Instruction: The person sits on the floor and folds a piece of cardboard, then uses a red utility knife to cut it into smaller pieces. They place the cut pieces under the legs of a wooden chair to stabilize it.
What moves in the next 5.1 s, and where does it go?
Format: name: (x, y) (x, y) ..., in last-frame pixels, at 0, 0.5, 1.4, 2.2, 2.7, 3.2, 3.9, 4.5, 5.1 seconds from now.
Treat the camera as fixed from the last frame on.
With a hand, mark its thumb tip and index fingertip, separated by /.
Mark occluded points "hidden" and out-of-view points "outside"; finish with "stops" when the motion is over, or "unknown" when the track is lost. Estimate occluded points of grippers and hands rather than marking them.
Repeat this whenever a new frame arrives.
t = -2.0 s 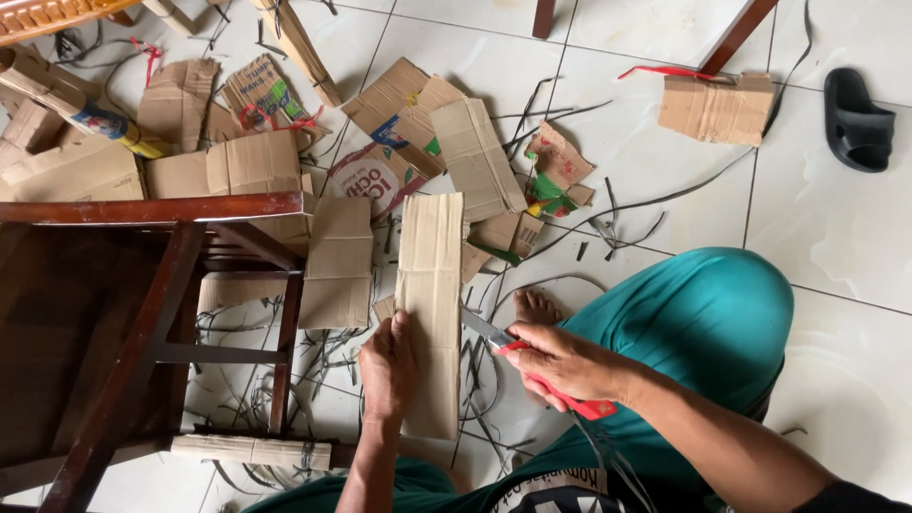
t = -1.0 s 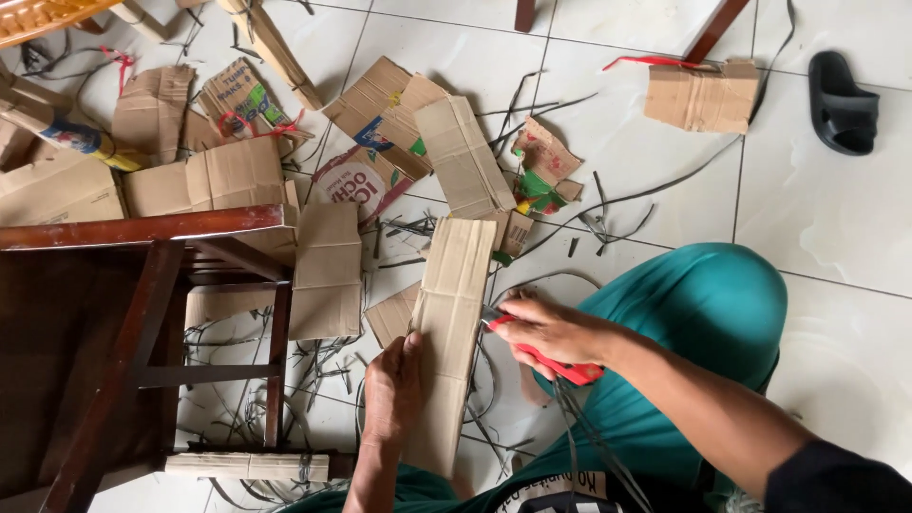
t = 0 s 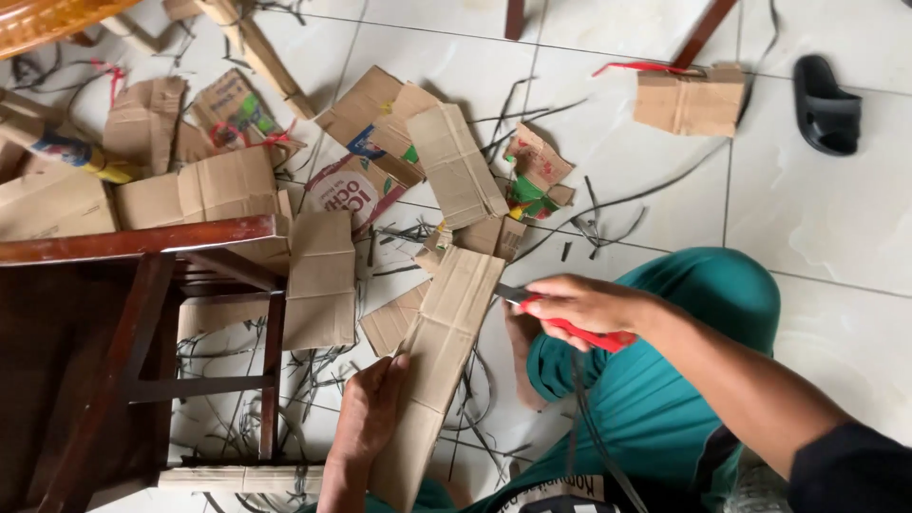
creased brown cardboard strip: (435, 370) (434, 373) (380, 349) (417, 343) stops
red utility knife: (567, 322) (587, 310) (461, 411) (461, 510) stops
dark red wooden chair: (86, 363) (86, 363) (86, 363) outside outside outside outside outside (31, 345)
left hand: (406, 359)/(387, 397) (399, 374)/(389, 410) (363, 372)/(361, 371) (184, 470)/(130, 487) outside outside outside outside (348, 505)/outside
right hand: (529, 308)/(518, 321) (547, 310)/(542, 323) (450, 380)/(449, 377) (298, 236)/(278, 221) (228, 249)/(239, 226) (221, 249)/(229, 226) (263, 240)/(262, 217) (356, 239)/(366, 215) (397, 255)/(404, 248)

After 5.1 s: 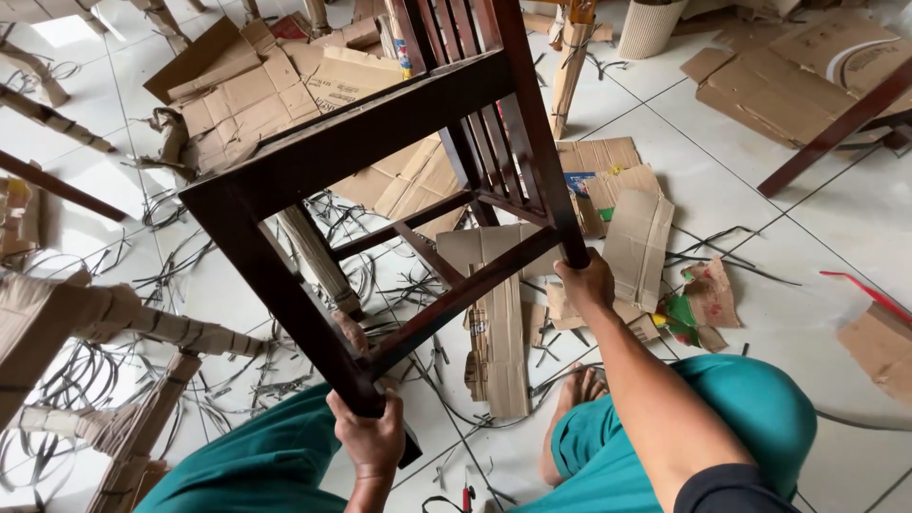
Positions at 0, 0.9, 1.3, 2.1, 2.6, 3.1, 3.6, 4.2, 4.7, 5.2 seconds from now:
dark red wooden chair: (363, 128) (388, 130) (382, 134) (399, 158) (386, 128) (401, 126) (386, 111) (366, 117) (361, 134) (386, 185)
left hand: (386, 394)/(355, 384) (394, 373)/(379, 379) (397, 375)/(378, 384) (408, 385)/(402, 408) (383, 368)/(369, 367) (391, 371)/(378, 369) (382, 360)/(372, 364) (385, 378)/(373, 381) (381, 398)/(368, 404) (378, 399)/(377, 409)
right hand: (559, 265)/(566, 266) (554, 265)/(559, 255) (556, 266)/(553, 253) (555, 277)/(556, 262) (552, 269)/(555, 252) (550, 266)/(559, 266) (547, 255)/(556, 255) (547, 255)/(556, 254) (544, 268)/(546, 258) (534, 297)/(538, 300)

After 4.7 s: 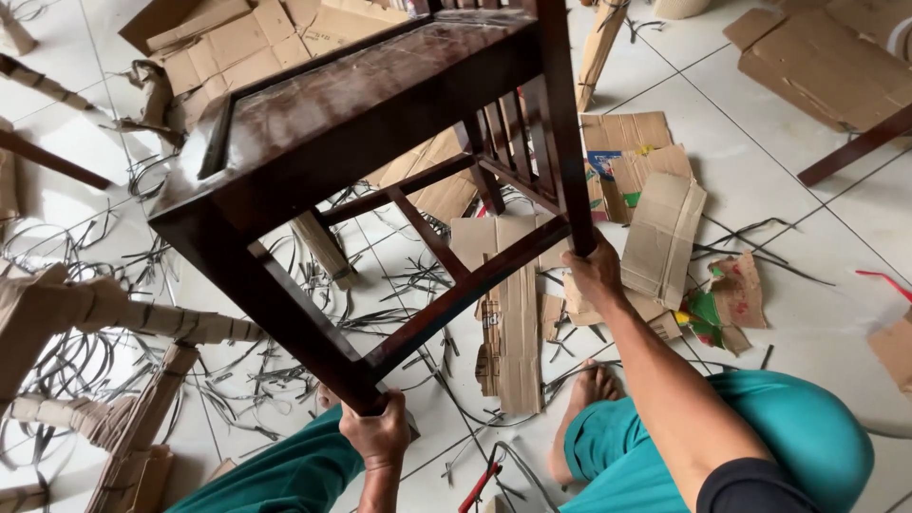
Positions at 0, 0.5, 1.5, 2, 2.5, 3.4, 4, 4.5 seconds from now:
creased brown cardboard strip: (519, 339) (519, 339) (519, 339) (519, 339) (519, 339) (519, 339) (517, 298) (514, 295)
dark red wooden chair: (368, 100) (393, 157) (395, 171) (400, 141) (393, 172) (391, 139) (403, 125) (401, 136)
left hand: (389, 391)/(375, 397) (385, 388)/(383, 398) (372, 367)/(361, 371) (359, 351)/(345, 351) (255, 358)/(252, 334) (267, 304)/(294, 301) (282, 299)/(300, 289) (293, 315)/(300, 298)
right hand: (566, 259)/(569, 247) (551, 286)/(556, 288) (526, 301)/(535, 295) (540, 267)/(547, 264) (570, 241)/(550, 238) (501, 331)/(536, 326) (505, 369)/(525, 328) (521, 362)/(523, 341)

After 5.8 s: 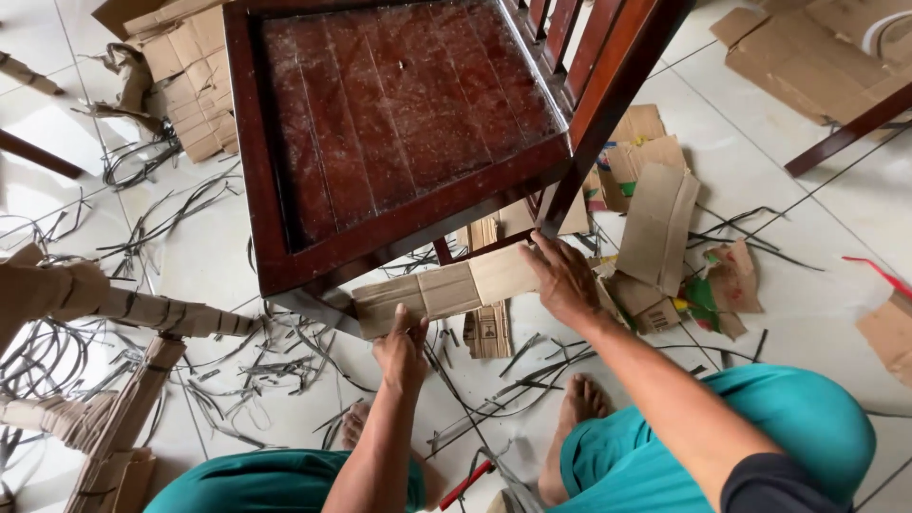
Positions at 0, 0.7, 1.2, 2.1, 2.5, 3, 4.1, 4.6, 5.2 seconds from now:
creased brown cardboard strip: (449, 289) (445, 268) (451, 273) (456, 274) (454, 282) (452, 282) (456, 275) (451, 288) (452, 286)
left hand: (403, 304)/(415, 319) (437, 300)/(441, 318) (454, 307)/(426, 273) (436, 303)/(432, 295) (436, 300)/(426, 286) (423, 315)/(426, 306) (426, 309)/(418, 304) (424, 309)/(421, 308) (452, 299)/(443, 298)
right hand: (548, 269)/(523, 253) (476, 275)/(468, 247) (478, 280)/(471, 251) (484, 273)/(489, 276) (497, 275)/(500, 281) (501, 270)/(507, 278) (492, 280)/(495, 265) (484, 277)/(484, 282) (475, 276)/(477, 285)

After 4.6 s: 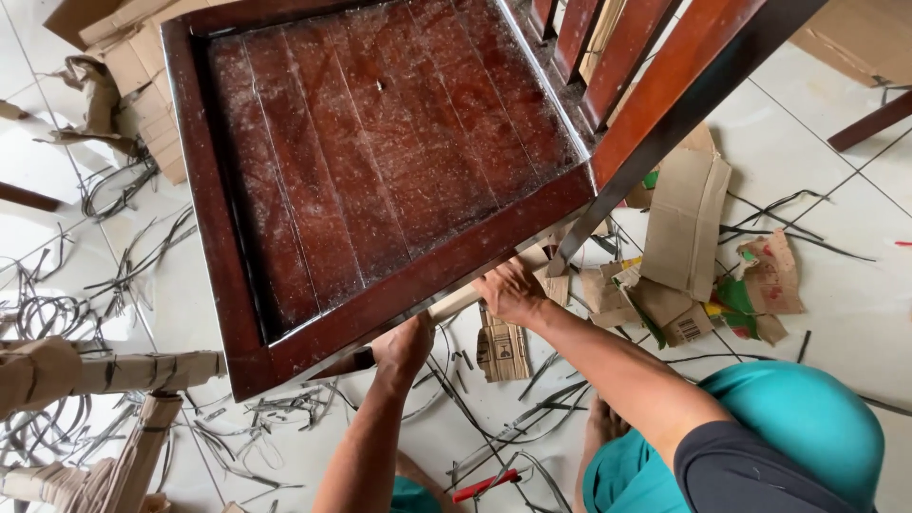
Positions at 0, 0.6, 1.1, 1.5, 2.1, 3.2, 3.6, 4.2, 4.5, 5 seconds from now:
thin black tying strap: hidden hidden hidden (537, 401) (507, 428) (463, 349) (515, 296) hidden hidden hidden
left hand: (429, 321)/(426, 320) (458, 313)/(448, 311) (461, 331)/(435, 297) (439, 323)/(430, 293) (479, 393)/(470, 384) (477, 362)/(485, 372) (438, 352)/(444, 371) (352, 337)/(335, 349) (358, 340)/(340, 345) (361, 347)/(301, 324)
right hand: (491, 290)/(492, 294) (482, 286)/(484, 295) (477, 307)/(469, 276) (504, 322)/(509, 324) (539, 377)/(538, 377) (454, 347)/(452, 366) (503, 310)/(496, 322) (558, 245)/(564, 195) (551, 238)/(552, 213) (548, 235)/(557, 217)

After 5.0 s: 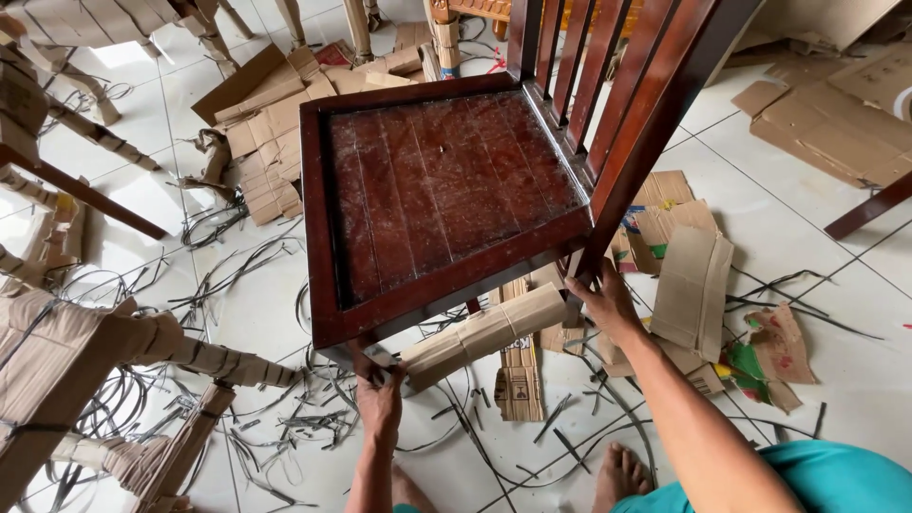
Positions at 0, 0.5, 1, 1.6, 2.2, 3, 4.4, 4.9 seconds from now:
dark red wooden chair: (447, 190) (448, 186) (458, 185) (458, 182) (464, 181) (462, 177) (471, 213) (456, 211)
cardboard-wrapped chair: (50, 370) (50, 370) (50, 370) (50, 370) outside hidden (81, 271) (145, 251)
left hand: (403, 362)/(355, 340) (403, 367)/(373, 350) (394, 384)/(382, 362) (360, 379)/(346, 355) (430, 485)/(386, 465) unknown
right hand: (569, 279)/(577, 268) (568, 277)/(581, 259) (559, 275)/(587, 257) (566, 279)/(592, 267) (565, 283)/(592, 269) (570, 246)/(578, 239) (605, 269)/(604, 271) (581, 271)/(585, 272)

